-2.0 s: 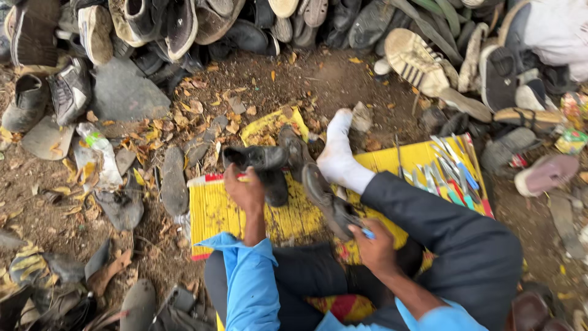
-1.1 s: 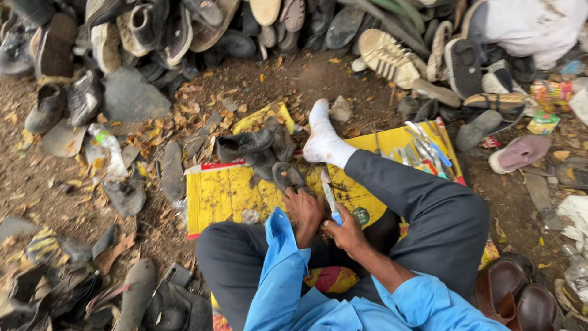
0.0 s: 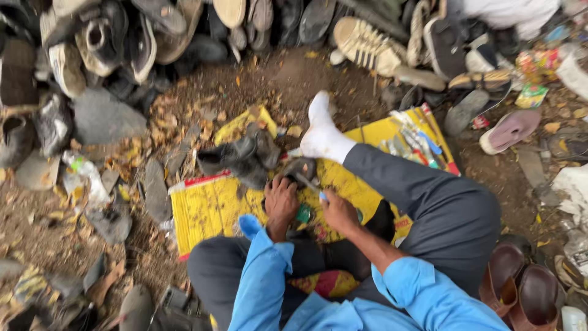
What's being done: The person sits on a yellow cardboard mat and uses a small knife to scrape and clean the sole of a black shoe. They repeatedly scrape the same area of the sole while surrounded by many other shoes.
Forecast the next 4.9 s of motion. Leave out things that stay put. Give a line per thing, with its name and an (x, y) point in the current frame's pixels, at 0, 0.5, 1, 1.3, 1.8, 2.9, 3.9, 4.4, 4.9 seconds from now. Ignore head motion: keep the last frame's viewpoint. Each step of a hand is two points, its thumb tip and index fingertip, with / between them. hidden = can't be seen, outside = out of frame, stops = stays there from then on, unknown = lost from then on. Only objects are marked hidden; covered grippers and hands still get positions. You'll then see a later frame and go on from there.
blue-handled knife: (314, 189) (302, 185) (304, 192) (295, 186) (297, 196) (305, 215) (307, 230) (308, 238) (315, 232)
worn black shoe with brown sole: (294, 179) (289, 177) (288, 177) (289, 178) (291, 174) (294, 186) (299, 184) (300, 191) (310, 193)
left hand: (295, 190)/(295, 184) (291, 186)/(291, 181) (291, 185)/(289, 181) (290, 184)/(289, 182) (287, 181)/(286, 179) (298, 207)/(296, 205) (309, 198)/(302, 202) (303, 191)/(303, 198) (301, 185)/(305, 187)
right hand: (322, 200)/(325, 198) (311, 196)/(313, 193) (315, 207)/(315, 200) (304, 196)/(305, 192) (299, 200)/(302, 207) (303, 222)/(303, 226) (311, 230)/(307, 231) (309, 244)/(311, 234) (313, 241)/(312, 244)

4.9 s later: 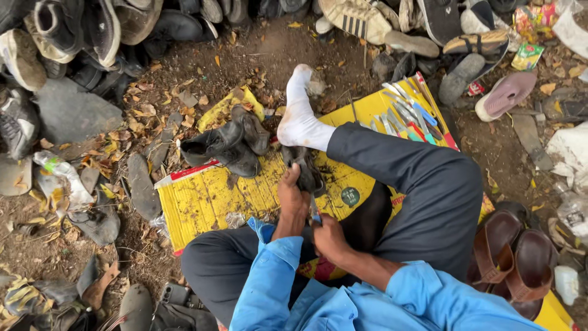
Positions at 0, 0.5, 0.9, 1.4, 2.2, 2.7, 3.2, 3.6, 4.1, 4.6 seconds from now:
blue-handled knife: (314, 211) (315, 207) (325, 204) (315, 166) (309, 189) (302, 187) (304, 193) (310, 173) (311, 197) (320, 210)
worn black shoe with brown sole: (305, 171) (311, 165) (320, 167) (283, 181) (280, 178) (282, 175) (282, 173) (281, 162) (281, 165) (288, 166)
left hand: (295, 164)/(299, 166) (305, 156)/(309, 157) (317, 188)/(319, 187) (306, 158)/(302, 154) (284, 152)/(281, 155) (279, 153)/(280, 156) (276, 151)/(277, 155) (288, 161)/(276, 157) (293, 175)/(287, 175) (299, 171)/(295, 176)
right hand: (313, 220)/(312, 223) (311, 213)/(312, 209) (323, 209)/(319, 213) (318, 171)/(320, 171) (311, 196)/(310, 190) (303, 192)/(305, 190) (306, 201)/(308, 198) (309, 177)/(311, 177) (318, 201)/(321, 204) (324, 218)/(325, 223)

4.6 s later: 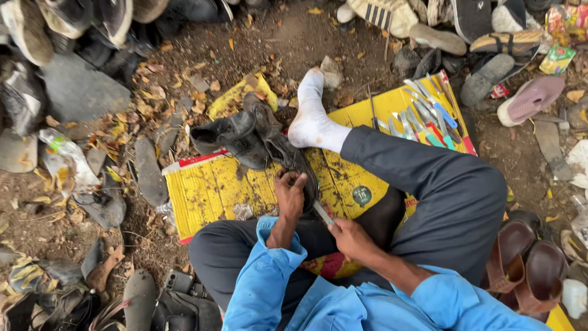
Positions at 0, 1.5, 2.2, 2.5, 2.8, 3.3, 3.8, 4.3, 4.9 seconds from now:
blue-handled knife: (325, 217) (336, 210) (339, 218) (333, 216) (319, 174) (318, 187) (317, 198) (317, 171) (317, 189)
worn black shoe with brown sole: (294, 169) (316, 170) (308, 176) (311, 167) (311, 170) (308, 167) stops
black leather shoe upper: hidden hidden hidden hidden (269, 145) (266, 158) (250, 180) (260, 161) (264, 160)
left hand: (305, 175)/(300, 180) (322, 174)/(321, 175) (311, 186)/(288, 180) (305, 175)/(298, 171) (286, 173)/(282, 173) (284, 175)/(280, 177) (262, 186)/(258, 188) (295, 169)/(288, 172) (297, 170)/(287, 172)
right hand: (329, 225)/(329, 231) (329, 218)/(326, 213) (342, 231)/(342, 235) (341, 236)/(335, 230) (332, 188)/(327, 175) (317, 188)/(311, 183) (335, 200)/(332, 198) (325, 180)/(321, 172) (325, 194)/(318, 185)

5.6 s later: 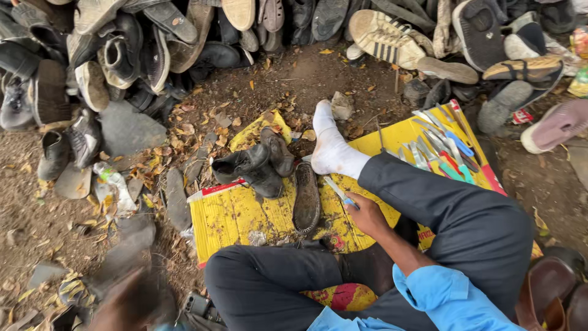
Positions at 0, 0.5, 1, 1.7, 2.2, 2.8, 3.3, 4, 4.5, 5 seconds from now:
blue-handled knife: (341, 194) (329, 200) (336, 191) (328, 197) (324, 201) (305, 210) (290, 200) (309, 222) (308, 214) (312, 224)
worn black shoe with brown sole: (306, 198) (306, 198) (263, 199) hidden hidden hidden hidden hidden hidden hidden
black lace-up shoe: (240, 163) (240, 163) (240, 163) (241, 161) (301, 195) (297, 186) (295, 185) (294, 189) (296, 186) (299, 191)
left hand: (211, 276)/(211, 248) (288, 249)/(285, 246) (250, 244)/(252, 235) (224, 178)/(227, 181) (299, 223)/(297, 219) (291, 212)/(291, 210) (290, 212)/(289, 208) (288, 204)/(286, 201) (295, 207)/(293, 204) (303, 211)/(300, 206)
right hand: (344, 205)/(345, 193) (330, 213)/(334, 200) (336, 205)/(340, 192) (330, 211)/(333, 197) (328, 218)/(331, 203) (315, 222)/(317, 215) (301, 211)/(301, 204) (314, 225)/(313, 214) (312, 223)/(313, 222) (317, 231)/(318, 229)

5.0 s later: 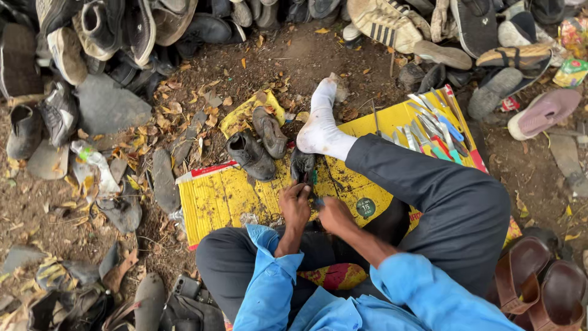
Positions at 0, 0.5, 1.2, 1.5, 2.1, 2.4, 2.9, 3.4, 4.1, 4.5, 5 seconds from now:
blue-handled knife: (318, 201) (321, 197) (319, 210) (326, 209) (334, 187) (328, 182) (318, 181) (322, 183) (320, 181) (324, 191) (311, 204)
black lace-up shoe: (302, 170) (309, 171) (317, 177) (319, 174) (294, 178) (291, 176) (291, 168) (289, 174) (296, 172) (297, 167) (296, 176)
left hand: (309, 188)/(306, 184) (312, 185)/(312, 180) (312, 181)/(317, 182) (316, 194)/(322, 186) (326, 184)/(324, 182) (315, 171)/(312, 169) (307, 161)/(302, 158) (311, 160)/(304, 159) (299, 166)/(291, 162) (311, 176)/(301, 167) (302, 175)/(296, 171)
right hand: (322, 208)/(323, 206) (321, 208)/(323, 206) (316, 215)/(316, 215) (323, 215)/(321, 215) (336, 194)/(338, 194) (329, 188)/(331, 187) (321, 194)/(322, 187) (325, 189)/(323, 183) (325, 190)/(325, 187) (325, 197)/(326, 195) (313, 212)/(315, 212)

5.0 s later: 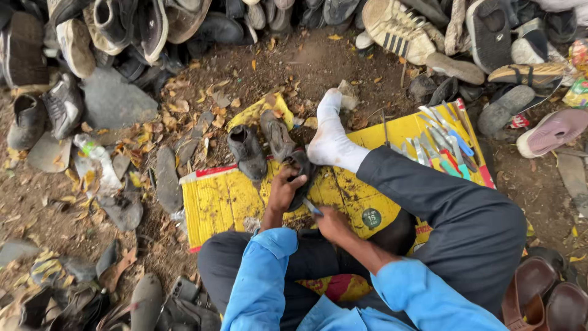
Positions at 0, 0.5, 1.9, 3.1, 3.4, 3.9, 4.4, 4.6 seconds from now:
blue-handled knife: (312, 208) (325, 221) (335, 203) (319, 224) (333, 201) (302, 158) (310, 168) (306, 161)
black lace-up shoe: (299, 179) (313, 184) (317, 190) (314, 185) (312, 183) (300, 177) stops
left hand: (305, 178)/(299, 174) (314, 177)/(314, 177) (296, 191)/(275, 182) (304, 195)/(282, 178) (296, 194)/(283, 168) (300, 166)/(297, 173) stops
right hand: (314, 216)/(316, 216) (322, 229)/(322, 228) (341, 217)/(344, 207) (318, 240)/(319, 238) (338, 220)/(338, 211) (314, 169)/(309, 161) (319, 177)/(316, 169) (316, 175)/(310, 166)

